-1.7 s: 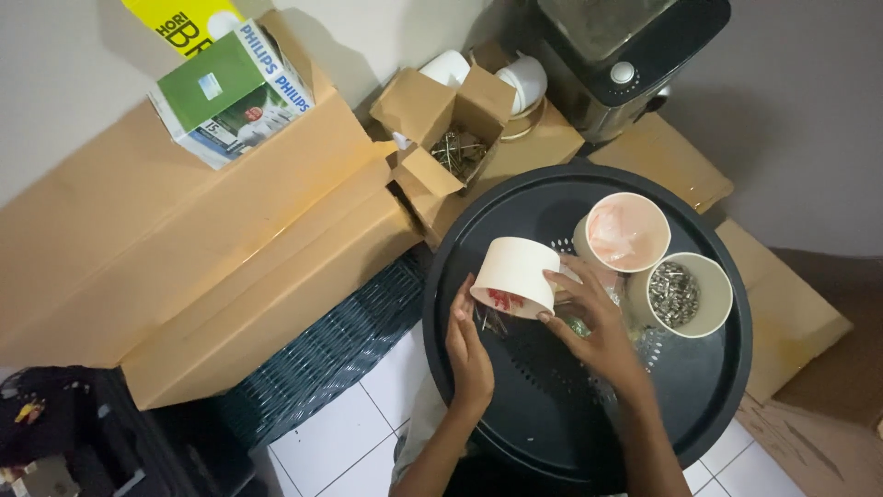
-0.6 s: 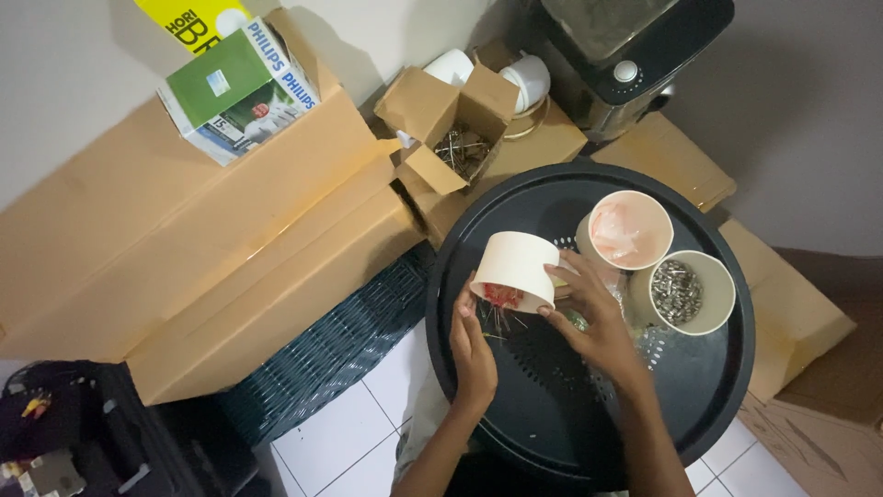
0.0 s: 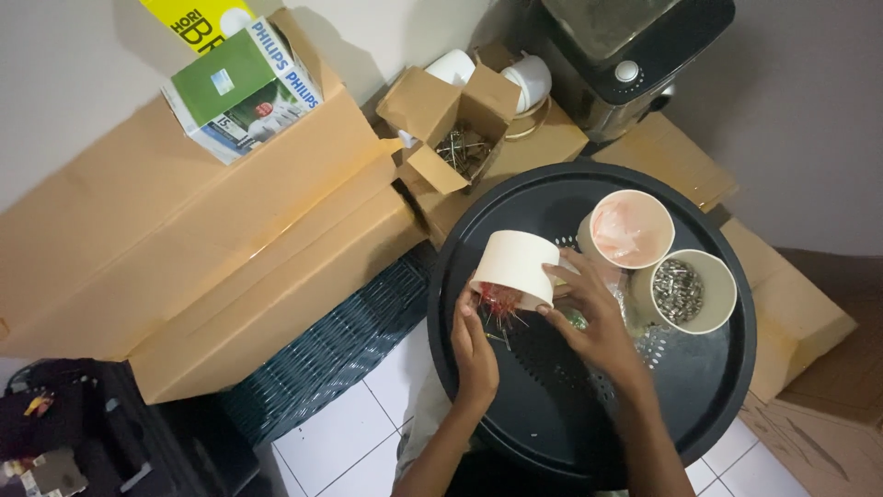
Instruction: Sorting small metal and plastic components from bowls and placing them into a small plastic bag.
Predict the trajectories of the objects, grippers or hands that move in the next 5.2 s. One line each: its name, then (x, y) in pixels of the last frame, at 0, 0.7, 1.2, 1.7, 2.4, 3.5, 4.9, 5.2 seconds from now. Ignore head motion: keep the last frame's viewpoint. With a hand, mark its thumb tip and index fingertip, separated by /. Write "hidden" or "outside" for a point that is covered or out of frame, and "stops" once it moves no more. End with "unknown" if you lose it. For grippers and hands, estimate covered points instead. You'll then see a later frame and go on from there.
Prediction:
white paper cup of red and yellow LEDs: (515, 272) (522, 275) (524, 261) (507, 250) (506, 257) stops
left hand: (466, 310)/(470, 281) (468, 312)/(477, 282) (472, 309)/(481, 279) (466, 292)/(471, 264) (486, 302)/(479, 271) (511, 322)/(525, 314) (639, 374)/(644, 364) (625, 364)/(631, 356)
right hand: (543, 309)/(544, 269) (551, 294)/(554, 253) (541, 261)/(540, 245) (530, 258)/(531, 261) (515, 320)/(517, 317) (510, 322)/(512, 318) (642, 377)/(642, 370) (630, 362)/(626, 360)

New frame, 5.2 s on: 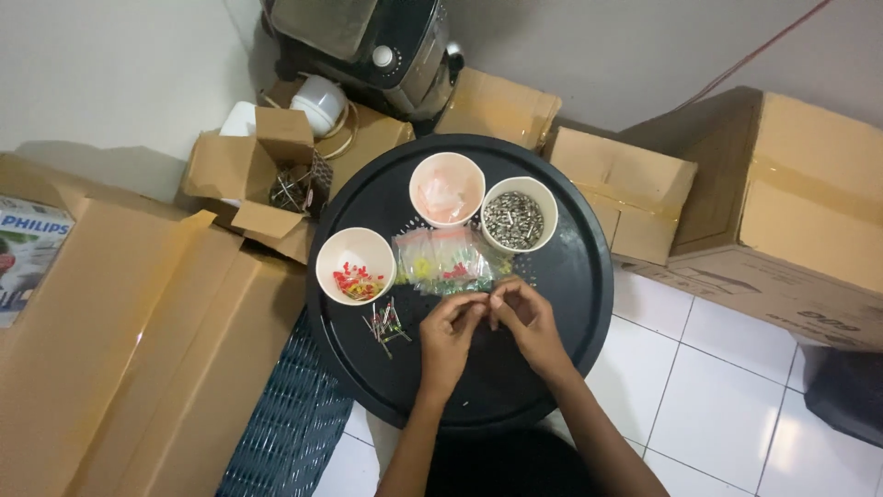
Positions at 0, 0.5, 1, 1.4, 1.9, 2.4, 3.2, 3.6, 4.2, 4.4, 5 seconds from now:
left hand: (481, 304)/(484, 295) (451, 311)/(456, 306) (449, 326)/(452, 315) (450, 324)/(449, 316) (417, 318)/(414, 306) (360, 337)/(359, 319) (361, 334)/(365, 319) (358, 339)/(363, 322) (369, 328)/(365, 314) (380, 319)/(381, 312) (456, 301)/(458, 292)
right hand: (490, 299)/(488, 299) (466, 312)/(462, 304) (469, 322)/(460, 315) (464, 321)/(462, 315) (445, 312)/(445, 300) (383, 320)/(366, 305) (381, 316)/(376, 312) (379, 321)/(372, 317) (382, 318)/(378, 313) (398, 315)/(394, 309) (471, 304)/(472, 296)

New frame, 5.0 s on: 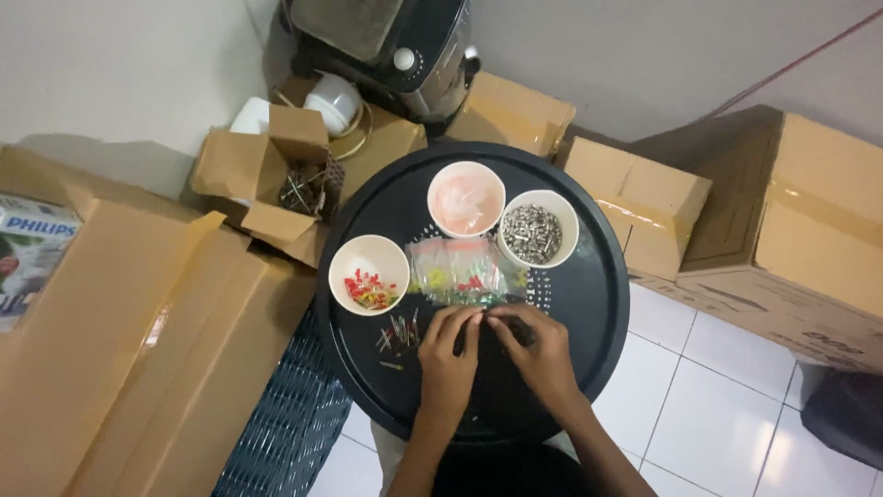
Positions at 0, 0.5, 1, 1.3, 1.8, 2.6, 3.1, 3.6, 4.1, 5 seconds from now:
left hand: (477, 319)/(479, 310) (457, 332)/(462, 325) (459, 338)/(464, 332) (462, 336)/(462, 331) (430, 337)/(434, 324) (371, 355)/(375, 338) (382, 353)/(388, 341) (377, 339)/(377, 332) stops
right hand: (491, 322)/(492, 315) (487, 327)/(484, 327) (488, 333)/(486, 335) (488, 330)/(485, 331) (469, 334)/(465, 322) (413, 323)/(409, 324) (400, 324)/(392, 326) (392, 326)/(385, 324) (392, 354)/(388, 346) (407, 330)/(400, 324)

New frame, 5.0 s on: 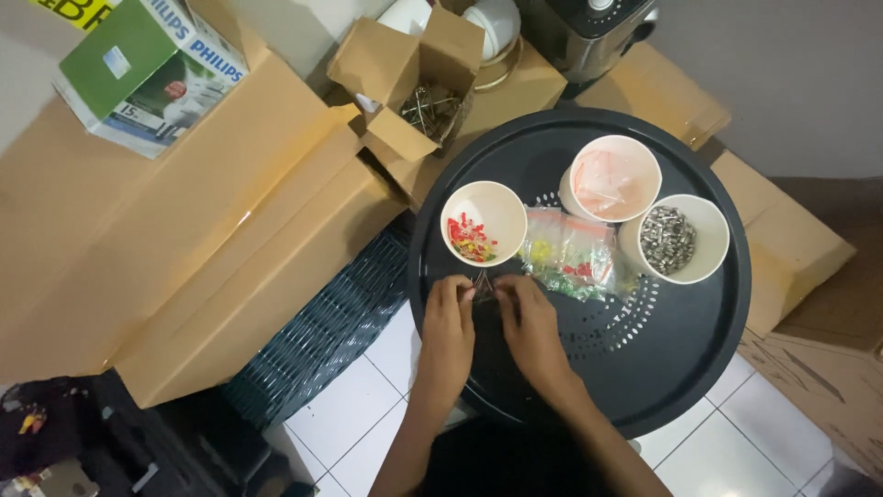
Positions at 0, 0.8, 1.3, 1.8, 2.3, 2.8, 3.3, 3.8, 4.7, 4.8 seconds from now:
left hand: (469, 292)/(470, 287) (603, 321)/(605, 319) (636, 353)/(631, 346) (562, 318)/(569, 313) (543, 312)/(554, 305) (550, 314)/(553, 304) (548, 317)/(551, 306) (492, 297)/(500, 286) (462, 298)/(468, 277) (466, 293)/(467, 272)
right hand: (502, 293)/(497, 285) (613, 334)/(600, 327) (631, 352)/(630, 335) (616, 334)/(614, 324) (593, 326)/(588, 320) (590, 330)/(591, 325) (585, 331)/(586, 320) (537, 306)/(535, 297) (493, 290)/(485, 278) (495, 288)/(485, 279)

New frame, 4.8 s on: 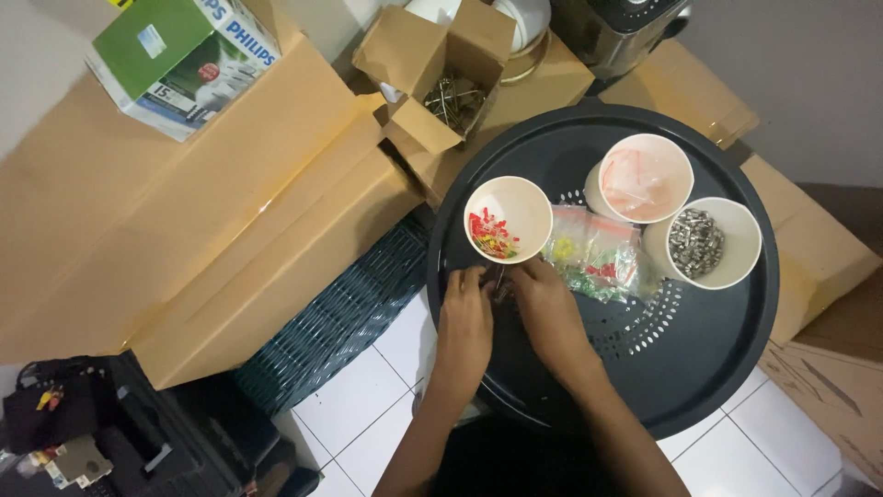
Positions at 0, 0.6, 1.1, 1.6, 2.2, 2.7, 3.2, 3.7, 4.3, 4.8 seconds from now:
left hand: (485, 290)/(487, 269) (485, 280)/(486, 273) (496, 279)/(490, 280) (498, 283)/(496, 278) (504, 283)/(502, 279) (502, 292)/(491, 265) (523, 317)/(527, 294) (633, 339)/(629, 331) (584, 312)/(590, 307) (565, 306)/(569, 300)
right hand: (515, 286)/(505, 277) (513, 286)/(501, 278) (510, 289)/(501, 285) (514, 296)/(502, 284) (531, 314)/(525, 305) (538, 308)/(522, 293) (532, 310)/(535, 302) (630, 341)/(624, 336) (643, 338)/(643, 331) (624, 331)/(620, 329)

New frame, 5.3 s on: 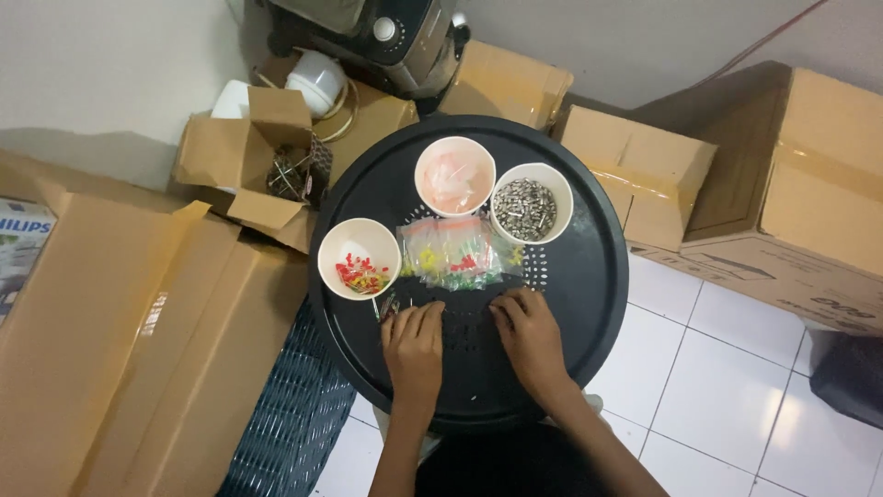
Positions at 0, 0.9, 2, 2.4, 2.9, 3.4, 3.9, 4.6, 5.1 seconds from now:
small clear zip bag: hidden hidden (453, 181) (463, 153) (490, 248) (484, 290) (485, 288) (478, 295) (475, 294)
left hand: (439, 315)/(442, 306) (439, 313)/(431, 297) (436, 160)/(446, 160) (454, 148)/(453, 145) (501, 264)/(479, 215) (477, 283)/(482, 280) (484, 293)/(483, 281) (470, 299)/(480, 290) (482, 303)/(479, 286)
right hand: (494, 308)/(494, 302) (499, 312)/(497, 293) (463, 196)/(462, 187) (475, 163)/(467, 156) (515, 239)/(511, 236) (511, 280)/(494, 271) (500, 282)/(493, 277) (474, 310)/(488, 290) (467, 308)/(469, 306)

